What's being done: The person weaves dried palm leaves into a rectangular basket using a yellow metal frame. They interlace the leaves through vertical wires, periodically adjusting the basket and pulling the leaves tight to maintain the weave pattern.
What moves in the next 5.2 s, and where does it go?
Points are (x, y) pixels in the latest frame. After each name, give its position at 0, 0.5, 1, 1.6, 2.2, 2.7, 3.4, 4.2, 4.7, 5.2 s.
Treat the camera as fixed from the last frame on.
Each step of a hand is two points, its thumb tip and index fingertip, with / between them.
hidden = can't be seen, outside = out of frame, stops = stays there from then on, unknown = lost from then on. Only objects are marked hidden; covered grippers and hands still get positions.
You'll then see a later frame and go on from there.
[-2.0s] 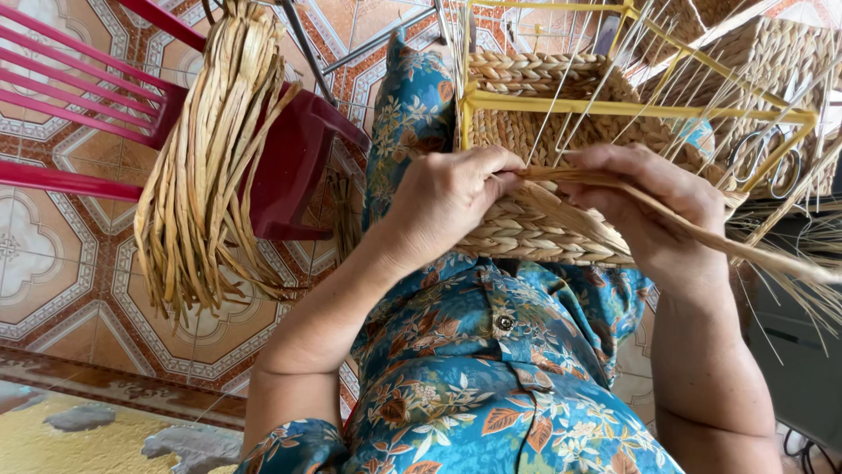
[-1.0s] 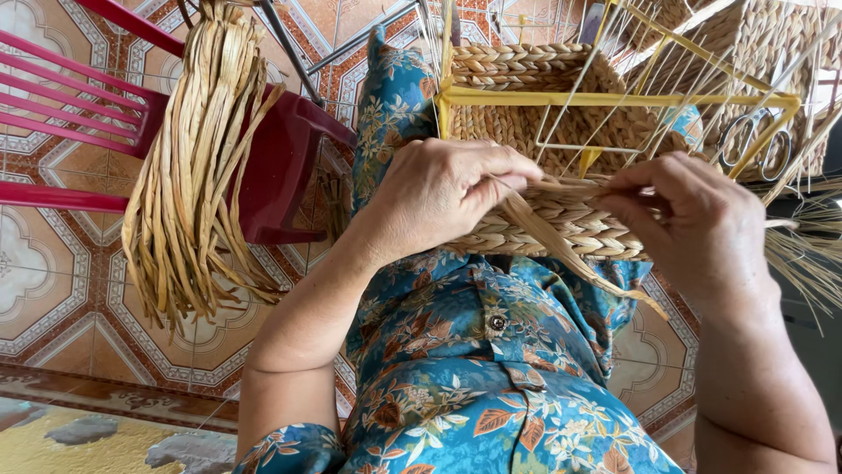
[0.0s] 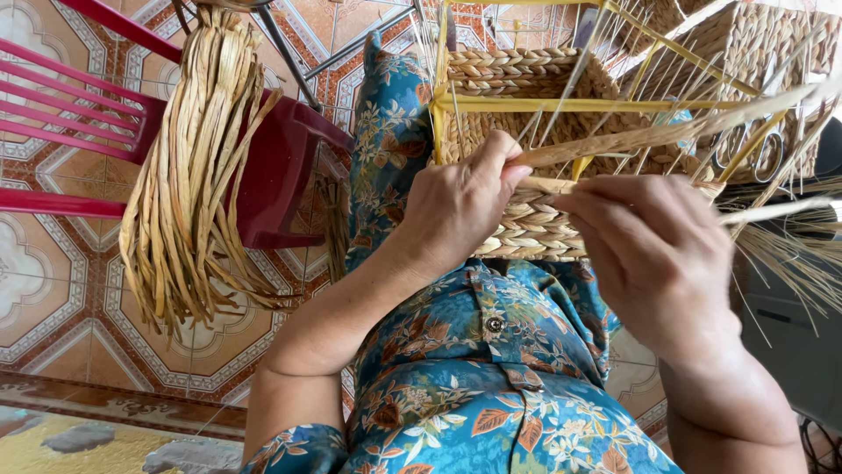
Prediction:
dried palm leaf strand: (631, 138) (637, 108) (611, 195) (611, 185) (620, 211) (660, 175) (608, 194) (601, 205) (577, 189) (610, 192)
left hand: (525, 169)/(508, 157) (510, 167)/(508, 157) (538, 180)/(546, 170) (511, 177)/(501, 151) (551, 174)/(541, 169) (537, 173)/(530, 154) (562, 168)/(560, 168) (561, 211)/(565, 157) (558, 194)/(567, 183) (565, 224)/(556, 211)
right hand: (572, 203)/(573, 189) (599, 172)/(591, 171) (638, 221)/(659, 194) (592, 247)/(616, 218) (600, 231)/(607, 220) (628, 169)/(619, 166) (616, 204)/(636, 193) (637, 235)/(648, 217) (592, 195)/(590, 189) (658, 185)/(679, 178)

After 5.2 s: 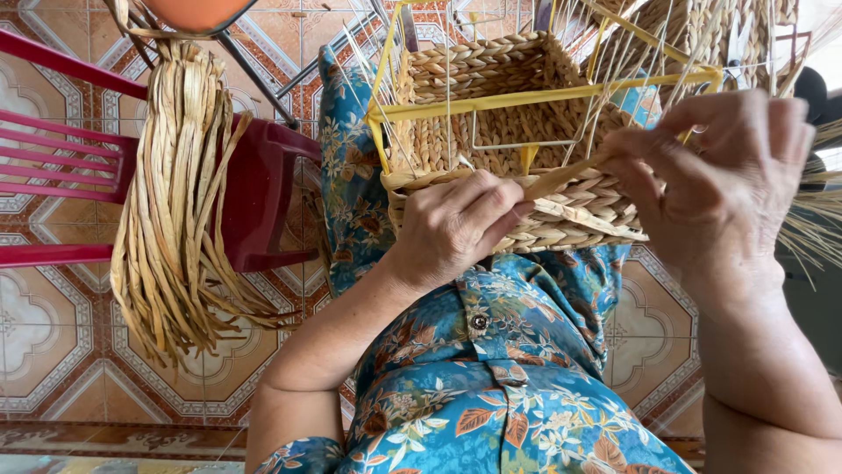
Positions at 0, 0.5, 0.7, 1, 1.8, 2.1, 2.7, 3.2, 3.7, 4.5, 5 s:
woven basket on yellow metal frame: (513, 134) (516, 135) (517, 136) (524, 132) (524, 131) (523, 128) (522, 129) (525, 134) (534, 134) (521, 133) (521, 133)
dried palm leaf strand: (566, 174) (633, 115) (634, 150) (637, 172) (437, 213) (468, 241) (451, 192) (507, 212) (638, 153) (654, 169) (639, 173)
left hand: (528, 211)/(515, 200) (516, 210)/(511, 181) (510, 197)/(508, 168) (521, 182)/(520, 175) (530, 162)/(512, 155) (524, 156)/(508, 156) (529, 160)/(516, 152) (526, 172)/(509, 156) (522, 163)/(501, 138) (424, 195)/(412, 169) (470, 172)/(459, 152)
right hand: (612, 161)/(629, 151) (531, 192)/(513, 160) (556, 183)/(539, 172) (561, 151)/(569, 143) (595, 155)/(605, 153) (571, 148)/(587, 151) (567, 167)/(581, 158) (594, 182)/(602, 178) (757, 152)/(735, 163) (838, 186)/(800, 182) (742, 189)/(704, 199)

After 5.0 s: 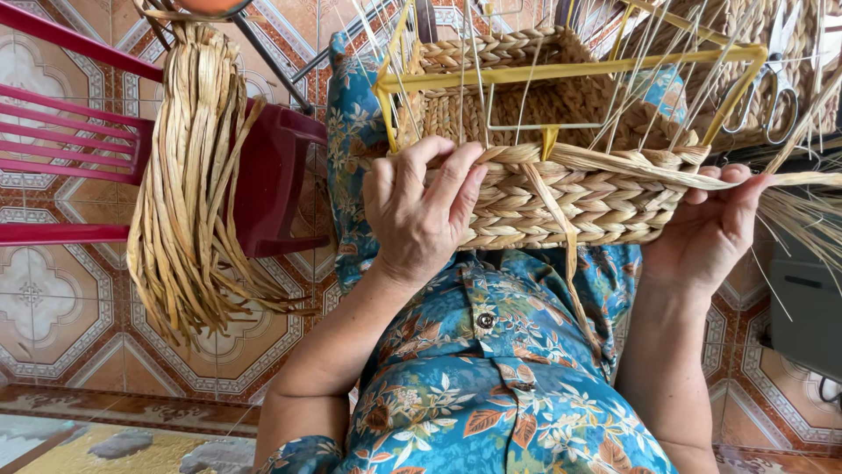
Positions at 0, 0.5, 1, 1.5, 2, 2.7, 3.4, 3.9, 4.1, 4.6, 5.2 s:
woven basket on yellow metal frame: (537, 126) (539, 143) (537, 135) (534, 136) (528, 135) (529, 135) (530, 134) (529, 133) (530, 135) stops
dried palm leaf strand: (658, 171) (663, 205) (667, 191) (778, 231) (692, 275) (662, 314) (658, 297) (635, 147) (652, 175) (676, 190) (683, 143)
left hand: (483, 165)/(472, 145) (473, 189)/(475, 173) (524, 188)/(562, 167) (559, 172)/(560, 163) (539, 193)/(567, 175) (544, 203)/(565, 187) (553, 199)/(563, 183) (575, 161)/(572, 155) (581, 180)/(605, 159) (569, 161)/(574, 157) (588, 171)/(580, 163)
right hand: (766, 191)/(726, 200) (760, 220)/(707, 229) (590, 258)/(594, 235) (597, 179)/(594, 168) (565, 190)/(583, 193) (577, 177)/(592, 172) (575, 188)/(588, 185) (597, 198)/(600, 192) (647, 188)/(682, 155) (608, 235)/(637, 215) (620, 174)/(613, 147)

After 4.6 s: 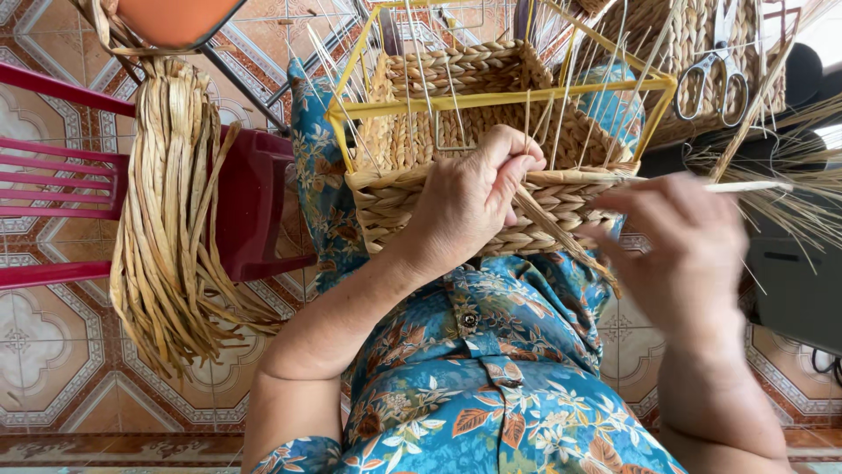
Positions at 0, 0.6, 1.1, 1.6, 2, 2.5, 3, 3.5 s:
dried palm leaf strand: (631, 180) (633, 135) (670, 168) (621, 181) (628, 176) (612, 192) (654, 117) (624, 180)
left hand: (529, 161)/(533, 156) (550, 168)/(541, 161) (554, 164)/(553, 158) (565, 171)/(576, 167) (543, 172)/(539, 146) (579, 188)/(575, 161) (572, 168)/(564, 160) (598, 172)/(603, 161)
right hand: (577, 229)/(601, 207) (581, 168)/(572, 143) (644, 199)/(625, 206) (662, 192)/(666, 179) (657, 215)/(673, 191) (665, 199)/(678, 185) (625, 169)/(624, 178) (655, 183)/(674, 169)

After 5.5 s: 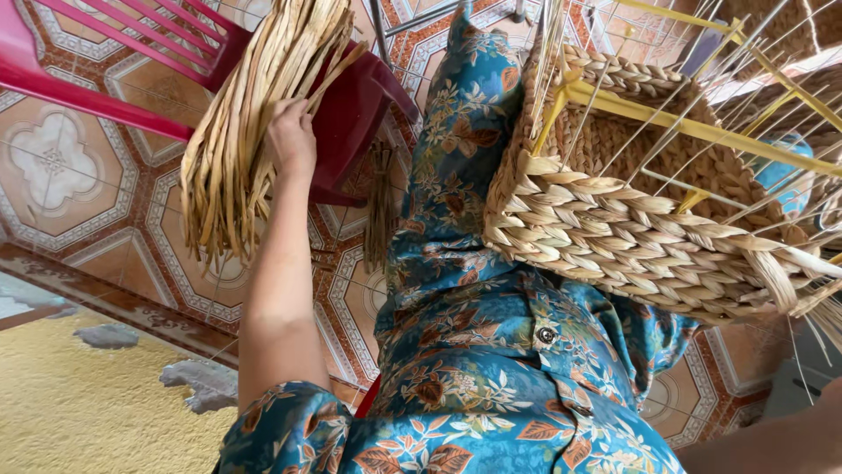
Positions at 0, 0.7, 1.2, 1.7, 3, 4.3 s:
dried palm leaf strand: (803, 259) (803, 259) (803, 259) (803, 259) (803, 259) outside
long dried palm leaf strand: (300, 86) (294, 62) (624, 254) outside (793, 292) outside
left hand: (307, 112)/(307, 101) (292, 63)/(299, 66) (579, 255)/(591, 235) (681, 312)/(708, 289) (781, 292)/(812, 269) (767, 254)/(778, 245)

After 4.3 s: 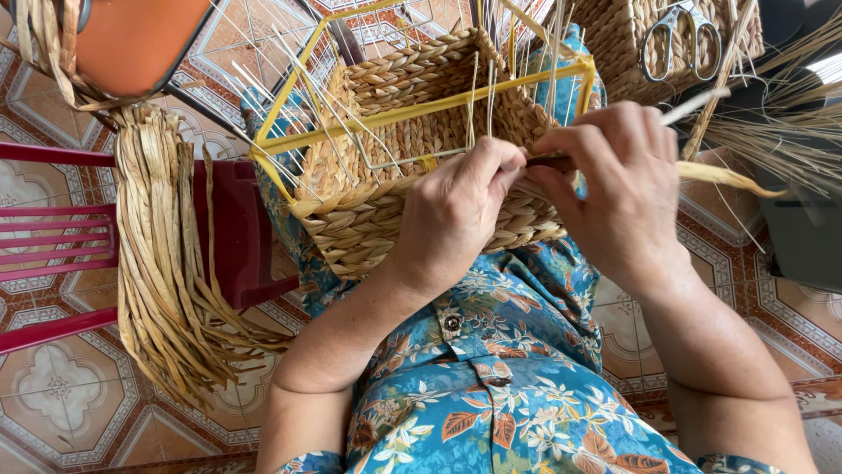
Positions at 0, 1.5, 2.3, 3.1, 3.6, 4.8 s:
dried palm leaf strand: (684, 109) (569, 168) (584, 165) (610, 154) (603, 187) (587, 179)
long dried palm leaf strand: (697, 172) (675, 163) (580, 151) (736, 57) (706, 86) (602, 277)
left hand: (519, 174)/(510, 166) (532, 149)/(528, 146) (542, 152)/(543, 131) (572, 163)/(564, 150) (567, 177)/(564, 162) (552, 148)/(555, 126)
right hand: (534, 168)/(554, 153) (677, 123)/(669, 122) (608, 148)/(610, 137) (635, 137)/(641, 121) (623, 141)/(616, 119) (611, 97)/(593, 96)

